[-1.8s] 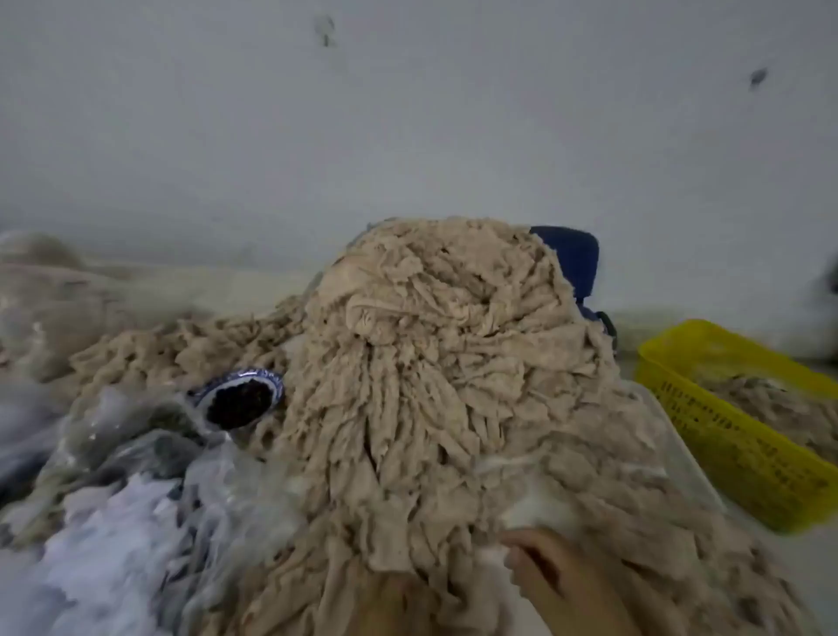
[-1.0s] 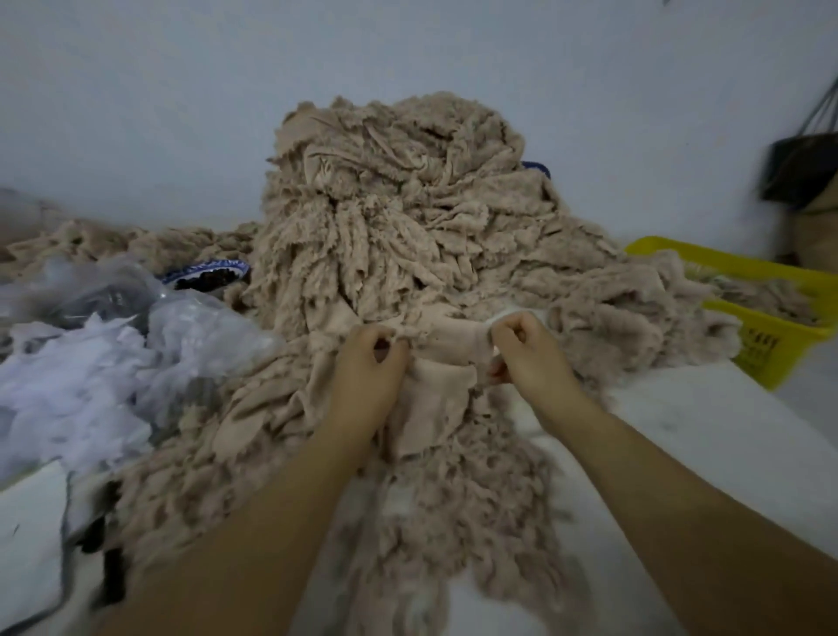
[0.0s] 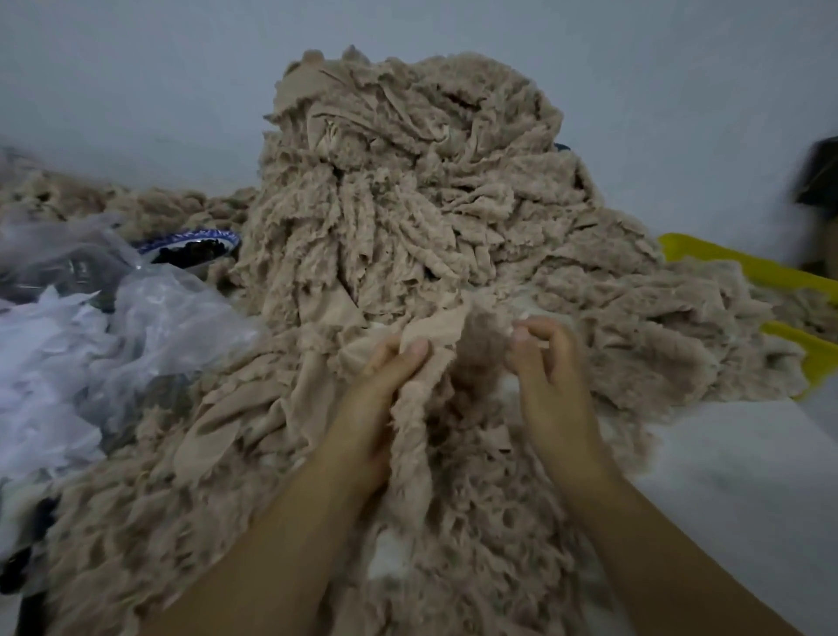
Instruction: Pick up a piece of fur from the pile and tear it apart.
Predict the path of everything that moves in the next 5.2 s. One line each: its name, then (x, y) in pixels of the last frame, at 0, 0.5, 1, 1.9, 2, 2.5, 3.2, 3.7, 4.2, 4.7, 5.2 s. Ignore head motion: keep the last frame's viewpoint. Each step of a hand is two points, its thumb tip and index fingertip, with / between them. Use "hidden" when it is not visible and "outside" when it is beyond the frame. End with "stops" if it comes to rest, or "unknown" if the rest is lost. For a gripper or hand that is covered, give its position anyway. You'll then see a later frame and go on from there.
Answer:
beige fur piece: (426, 400) (417, 398) (453, 368) (558, 384) (519, 375) (450, 360) (469, 389) (460, 402) (391, 386) (472, 420) (435, 389)
left hand: (427, 350)/(434, 345) (394, 325)/(423, 328) (488, 391)/(477, 389) (368, 330)/(400, 362) (406, 337)/(435, 356) (428, 347)/(447, 357) (439, 353)/(459, 359) (444, 356)/(469, 363) (320, 327)/(369, 314) (481, 383)/(471, 415) (427, 357)/(453, 357)
right hand: (516, 325)/(504, 326) (453, 405)/(471, 417) (482, 349)/(462, 371) (592, 312)/(554, 324) (523, 327)/(502, 337) (456, 377)/(437, 343) (533, 328)/(494, 329) (576, 342)/(578, 349) (425, 424)/(444, 424) (481, 346)/(477, 385) (462, 362)/(451, 351)

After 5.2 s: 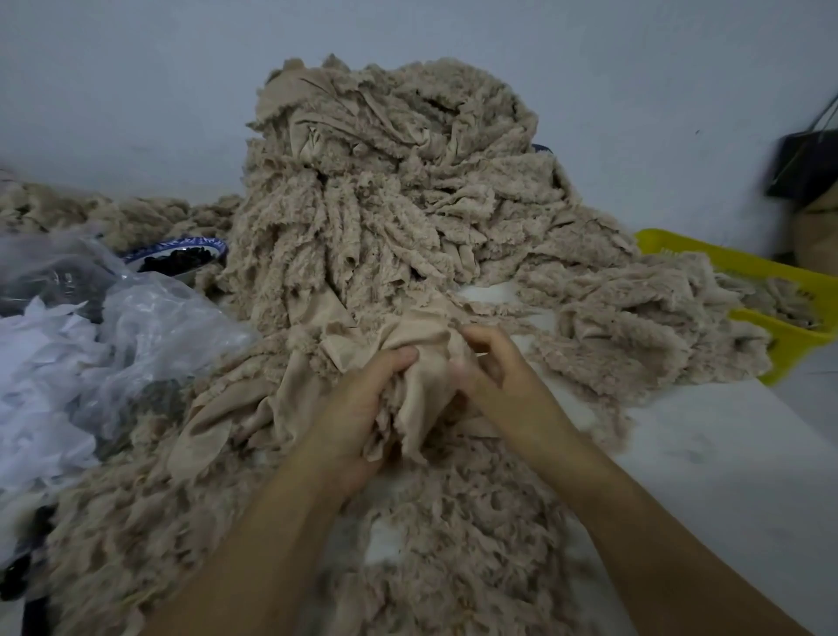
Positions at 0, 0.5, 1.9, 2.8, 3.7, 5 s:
beige fur piece: (424, 380) (437, 362) hidden hidden hidden hidden
beige fur piece: hidden hidden (519, 334) (488, 331) (486, 328) (481, 347)
left hand: (416, 351)/(441, 349) (423, 331)/(455, 350) (516, 314)/(528, 305) (479, 325)/(475, 334) (444, 325)/(443, 332) (446, 357)/(440, 370)
right hand: (449, 353)/(438, 344) (476, 323)/(455, 349) (536, 316)/(516, 306) (521, 337)/(515, 343) (540, 316)/(529, 324) (526, 299)/(513, 328)

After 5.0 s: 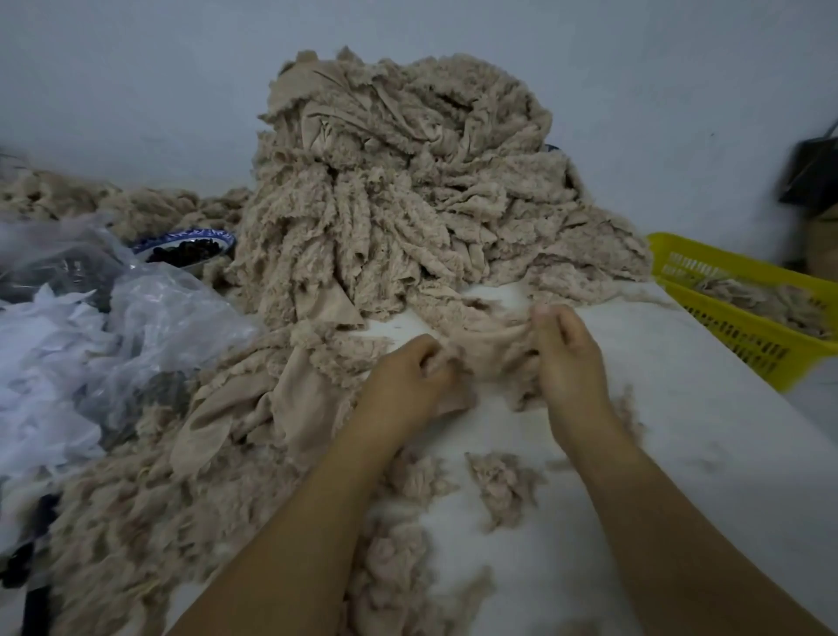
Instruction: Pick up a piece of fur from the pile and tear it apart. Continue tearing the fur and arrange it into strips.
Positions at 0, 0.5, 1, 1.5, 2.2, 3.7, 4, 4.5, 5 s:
beige fur piece: (491, 348) (494, 352) (409, 343) (466, 348) (453, 345) (658, 322) stops
beige fur piece: hidden hidden hidden hidden hidden (503, 357) (455, 334) (424, 341) (428, 327)
left hand: (455, 357)/(449, 370) (499, 345)/(481, 372) (350, 303)/(374, 292) (448, 318)/(455, 328) (446, 334)/(441, 305) (416, 327)/(402, 311) (469, 341)/(473, 346) (404, 321)/(438, 316) (379, 307)/(410, 295)
right hand: (539, 300)/(525, 329) (506, 307)/(486, 319) (492, 376)/(497, 373) (495, 317)/(484, 322) (467, 330)/(458, 342) (569, 302)/(561, 326) (528, 298)/(472, 309) (450, 353)/(442, 338) (505, 327)/(500, 323)

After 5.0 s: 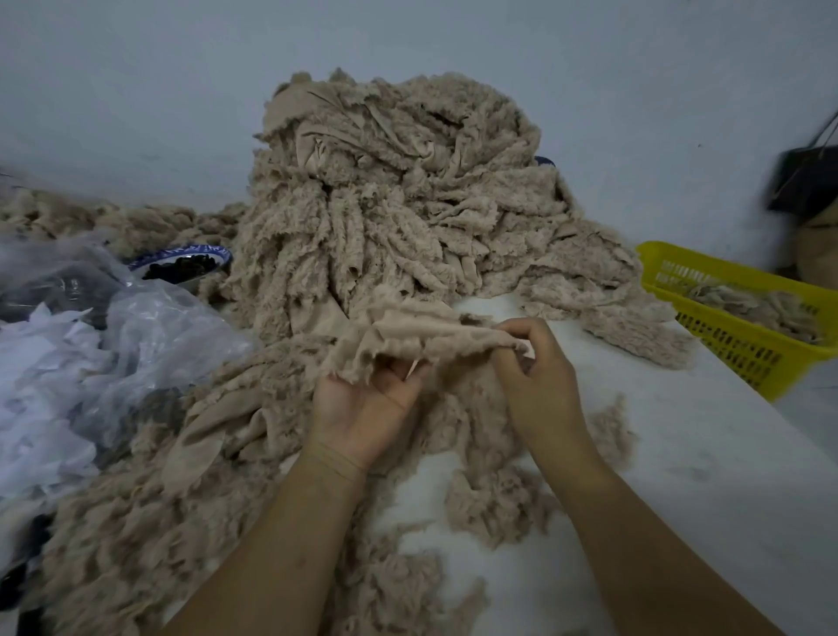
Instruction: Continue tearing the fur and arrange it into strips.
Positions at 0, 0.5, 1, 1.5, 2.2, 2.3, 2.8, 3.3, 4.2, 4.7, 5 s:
beige fur piece: (419, 341) (452, 387) (458, 403) (474, 417) (421, 387) (438, 400) (424, 389) (420, 367) (397, 376) (428, 385) (443, 395)
left hand: (371, 322)/(401, 310) (458, 352)/(466, 356) (459, 382)/(484, 369) (484, 404)/(495, 412) (416, 351)/(439, 352) (439, 354)/(467, 363) (403, 341)/(423, 348) (410, 333)/(433, 332) (366, 333)/(389, 335) (431, 344)/(444, 337) (423, 328)/(456, 333)
right hand: (496, 340)/(490, 336) (478, 348)/(472, 332) (490, 329)/(444, 363) (485, 334)/(487, 354) (507, 318)/(481, 330) (482, 324)/(447, 330) (520, 310)/(501, 327) (490, 320)/(480, 343) (536, 313)/(546, 342) (459, 351)/(443, 386) (454, 361)/(470, 386)

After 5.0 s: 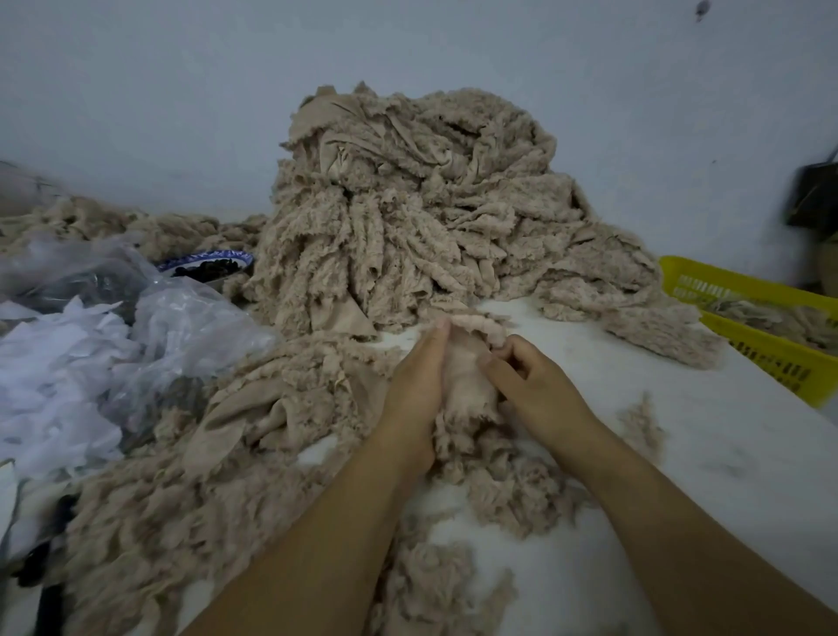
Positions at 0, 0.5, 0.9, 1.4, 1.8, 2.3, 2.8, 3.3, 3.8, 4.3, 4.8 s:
beige fur piece: (467, 383) (457, 380) (465, 364) (665, 314) stops
beige fur piece: hidden hidden hidden (449, 390) (471, 357) (470, 344) (451, 352) (490, 369) (441, 351) (411, 357) (464, 355)
left hand: (446, 318)/(478, 325) (383, 318)/(412, 323) (415, 312)/(452, 316) (438, 380)/(431, 349) (468, 339)/(467, 343) (459, 333)/(472, 352) (391, 317)/(401, 318) (512, 354)/(484, 384) (394, 307)/(425, 297) (372, 308)/(400, 319) (449, 335)/(465, 325)
right hand: (477, 352)/(494, 377) (484, 345)/(504, 369) (461, 351)/(464, 351) (457, 397)/(448, 383) (488, 328)/(488, 339) (492, 324)/(478, 326) (502, 364)/(508, 364) (506, 362)/(488, 336) (533, 342)/(520, 344) (463, 350)/(464, 401) (481, 330)/(477, 345)

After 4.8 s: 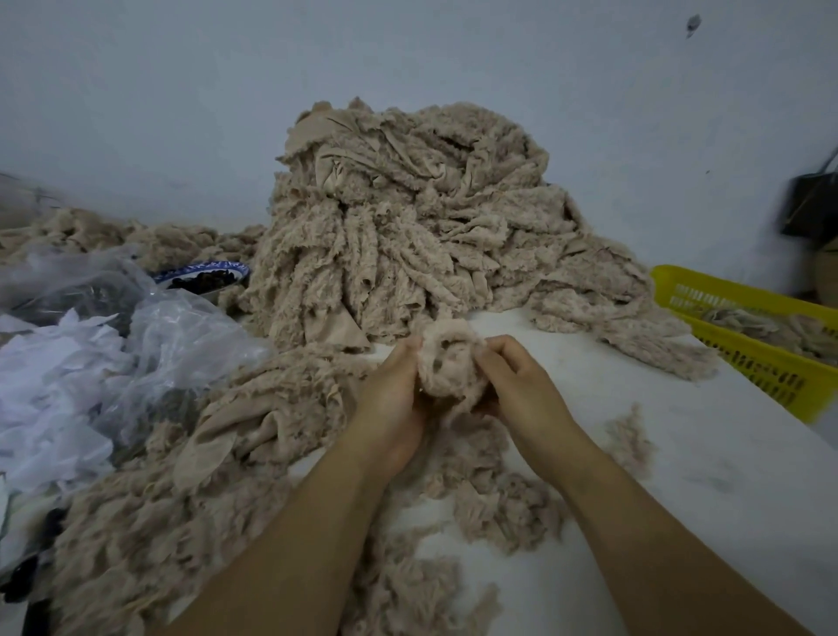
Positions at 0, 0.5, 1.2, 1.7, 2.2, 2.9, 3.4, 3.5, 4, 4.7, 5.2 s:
beige fur piece: (452, 367) (661, 344) (661, 344) (661, 344) (661, 344) (661, 344) (661, 344) (661, 344) (661, 344) hidden hidden
beige fur piece: hidden (389, 395) (474, 381) (480, 379) (432, 380) (433, 364) (458, 382) (443, 376) (487, 356) (653, 342) (653, 342)
beige fur piece: hidden hidden hidden hidden hidden hidden (302, 398) (302, 398) (302, 398) (346, 396) (379, 336)
left hand: (438, 346)/(454, 336) (410, 386)/(395, 390) (386, 364)/(391, 381) (414, 332)/(420, 354) (421, 333)/(427, 361) (404, 329)/(423, 319) (447, 358)/(449, 365) (426, 344)/(441, 362) (401, 320)/(450, 355) (447, 372)/(450, 366) (401, 342)/(415, 331)
right hand: (469, 342)/(465, 357) (555, 332)/(519, 349) (561, 332)/(536, 345) (527, 323)/(508, 342) (423, 379)/(430, 400) (471, 366)/(480, 384) (491, 333)/(457, 340) (489, 332)/(460, 343) (490, 345)/(478, 341) (471, 373)/(461, 386) (464, 364)/(445, 384)

